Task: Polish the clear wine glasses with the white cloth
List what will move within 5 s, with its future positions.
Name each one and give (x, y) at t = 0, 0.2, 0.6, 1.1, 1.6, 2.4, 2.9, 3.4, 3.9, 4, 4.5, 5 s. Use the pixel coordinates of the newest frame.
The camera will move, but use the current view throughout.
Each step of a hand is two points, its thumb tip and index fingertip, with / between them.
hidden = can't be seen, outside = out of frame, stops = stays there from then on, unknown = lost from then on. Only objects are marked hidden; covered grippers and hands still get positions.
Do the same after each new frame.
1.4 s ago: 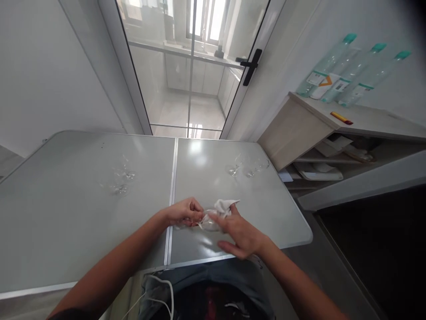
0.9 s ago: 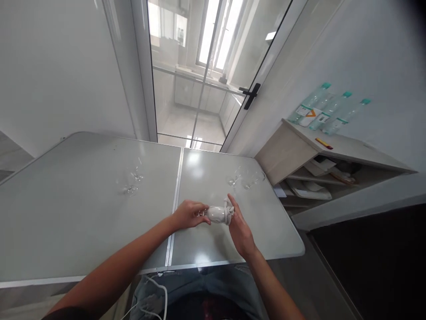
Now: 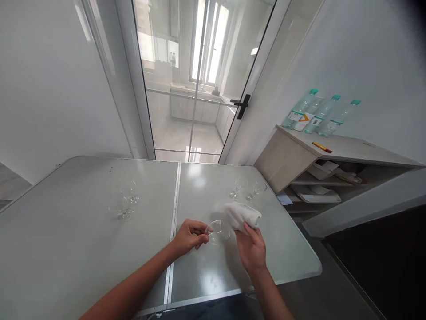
white cloth: (241, 216) (228, 223) (223, 228) (221, 241) (223, 252) (257, 226) (225, 218) (214, 231) (224, 246) (222, 242) (252, 223) (241, 218)
clear wine glass: (212, 232) (208, 230) (211, 242) (213, 238) (208, 248) (209, 228) (206, 221) (205, 228) (212, 235) (210, 237) (204, 224) (202, 216)
left hand: (209, 237)/(211, 235) (204, 234)/(208, 238) (211, 249)/(203, 248) (208, 244)/(210, 233) (214, 253)/(204, 256) (210, 238)/(207, 228) (206, 227)/(202, 223) (204, 230)/(204, 226) (212, 240)/(205, 239) (211, 238)/(205, 241) (205, 223)/(204, 229) (201, 215)/(201, 221)
right hand: (246, 223)/(246, 216) (242, 223)/(229, 218) (222, 241)/(212, 223) (216, 238)/(212, 235) (219, 254)/(209, 246) (248, 230)/(248, 223) (218, 230)/(221, 214) (213, 227)/(223, 221) (227, 250)/(218, 223) (232, 250)/(216, 230) (255, 219)/(252, 209) (246, 209)/(243, 197)

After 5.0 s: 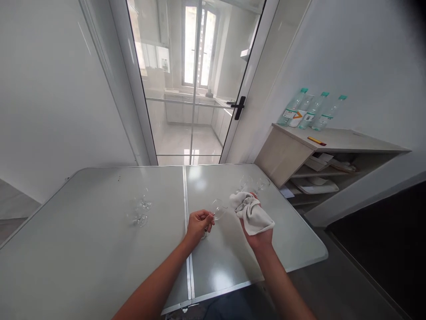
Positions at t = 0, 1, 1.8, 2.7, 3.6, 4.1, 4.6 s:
white cloth: (252, 212) (223, 211) (224, 193) (225, 211) (219, 211) (227, 191) (208, 205)
clear wine glass: (214, 214) (209, 214) (208, 210) (211, 216) (210, 214) (208, 206) (202, 219)
left hand: (214, 213)/(214, 219) (208, 207)/(209, 218) (209, 218)/(206, 210) (210, 223)/(210, 212) (209, 218)/(208, 212) (207, 205)/(206, 209) (211, 213)/(209, 219)
right hand: (255, 203)/(250, 193) (224, 212)/(217, 202) (226, 191)/(223, 182) (226, 209)/(216, 201) (217, 212)/(220, 216) (226, 199)/(228, 183) (214, 212)/(207, 200)

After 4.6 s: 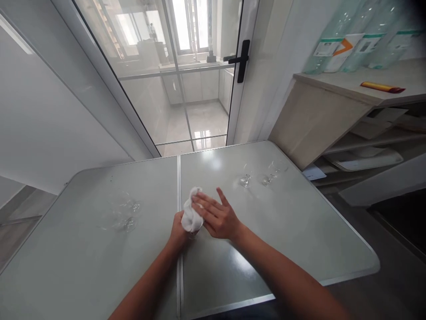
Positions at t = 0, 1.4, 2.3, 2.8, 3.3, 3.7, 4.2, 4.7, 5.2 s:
white cloth: (192, 212) (211, 198) (207, 196) (203, 205) (205, 205) (203, 204) (213, 194) (201, 202) (200, 208)
clear wine glass: (190, 226) (188, 214) (187, 211) (199, 223) (203, 224) (204, 221) (202, 219) (200, 220) (199, 221)
left hand: (202, 218)/(200, 223) (193, 208)/(186, 205) (185, 207)/(191, 206) (202, 223)/(204, 228) (204, 226)/(207, 233) (203, 221)/(208, 229) (194, 216)/(210, 223) (199, 219)/(201, 230) (192, 224)/(203, 221)
right hand: (203, 219)/(189, 207) (226, 183)/(222, 194) (214, 201)/(206, 200) (206, 227)/(204, 209) (211, 232)/(205, 216) (213, 199)/(208, 197) (227, 186)/(223, 193) (203, 235)/(195, 236) (211, 203)/(202, 195)

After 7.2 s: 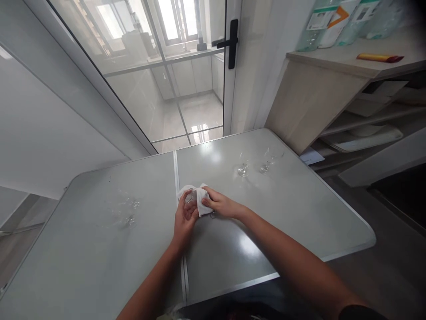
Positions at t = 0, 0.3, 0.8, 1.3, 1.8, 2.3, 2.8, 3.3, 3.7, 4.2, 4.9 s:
white cloth: (199, 199) (200, 198) (205, 188) (206, 216) (201, 197) (206, 194) (196, 212) (204, 230) (206, 194) (204, 197) (212, 190)
clear wine glass: (190, 201) (190, 204) (187, 202) (191, 204) (191, 203) (203, 213) (183, 207) (186, 212) (190, 199) (194, 207) (193, 204)
left hand: (198, 208)/(191, 192) (190, 206)/(183, 193) (189, 208)/(182, 194) (184, 205)/(188, 191) (192, 208)/(188, 192) (202, 222)/(198, 200) (185, 207)/(179, 192) (177, 219)/(183, 195) (182, 204)/(179, 188) (196, 215)/(186, 199) (195, 212)/(183, 197)
right hand: (201, 199)/(199, 198) (201, 202)/(204, 200) (204, 194)/(204, 190) (201, 207)/(203, 206) (200, 202)/(201, 196) (204, 198)/(199, 201) (200, 222)/(188, 205) (203, 216)/(201, 221) (210, 186)/(207, 189) (201, 195)/(204, 195) (215, 192)/(212, 190)

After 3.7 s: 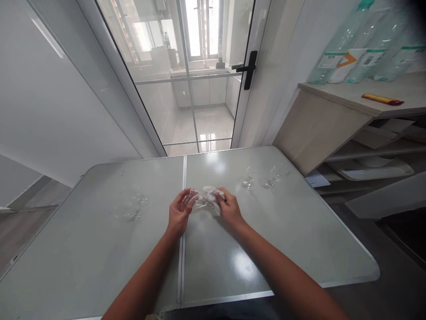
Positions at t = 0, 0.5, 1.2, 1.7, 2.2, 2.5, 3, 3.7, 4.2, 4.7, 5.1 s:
white cloth: (212, 199) (210, 202) (218, 197) (231, 213) (234, 215) (248, 203) (201, 207) (190, 204) (198, 205) (196, 204) (198, 215)
clear wine glass: (198, 201) (201, 209) (200, 206) (199, 204) (202, 196) (224, 178) stops
left hand: (190, 205)/(188, 190) (202, 218)/(194, 201) (200, 214)/(192, 199) (199, 209)/(192, 194) (200, 206)/(184, 187) (196, 204)/(191, 194) (206, 217)/(205, 202) (162, 193)/(166, 196) (180, 197)/(181, 194) (177, 206)/(177, 195) (180, 209)/(175, 219)
right hand: (217, 192)/(213, 195) (208, 199)/(209, 200) (220, 199)/(218, 197) (213, 228)/(197, 213) (212, 223)/(202, 206) (228, 202)/(221, 189) (206, 206)/(199, 204) (213, 210)/(213, 197) (218, 196)/(214, 196) (217, 199)/(213, 193) (212, 199)/(219, 208)

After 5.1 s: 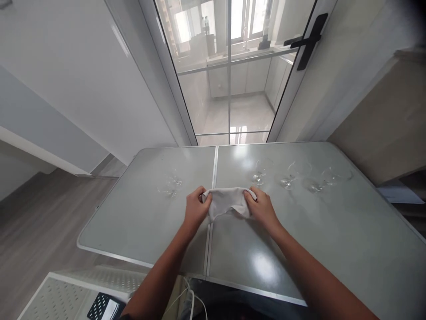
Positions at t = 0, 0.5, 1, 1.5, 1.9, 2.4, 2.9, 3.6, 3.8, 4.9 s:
white cloth: (228, 203) (233, 201) (234, 198) (235, 194) (232, 205) (233, 203) (224, 213) (228, 211) (237, 202) (232, 208)
clear wine glass: (167, 191) (167, 191) (165, 192) (225, 196) (225, 204) (227, 203) (219, 214) (222, 212) (227, 202) (225, 212)
left hand: (210, 194)/(206, 202) (199, 203)/(202, 199) (174, 191)/(166, 184) (221, 201)/(220, 188) (224, 213)/(224, 197) (227, 210)/(226, 196) (220, 218)/(218, 221) (222, 215)/(221, 217) (225, 208)/(224, 193) (227, 222)/(222, 210)
right hand: (243, 190)/(250, 201) (239, 195)/(237, 193) (240, 193)/(239, 192) (235, 199)/(233, 186) (234, 200)/(229, 184) (240, 193)/(233, 183) (231, 214)/(219, 205) (235, 209)/(224, 199) (245, 190)/(239, 180) (231, 214)/(226, 205)

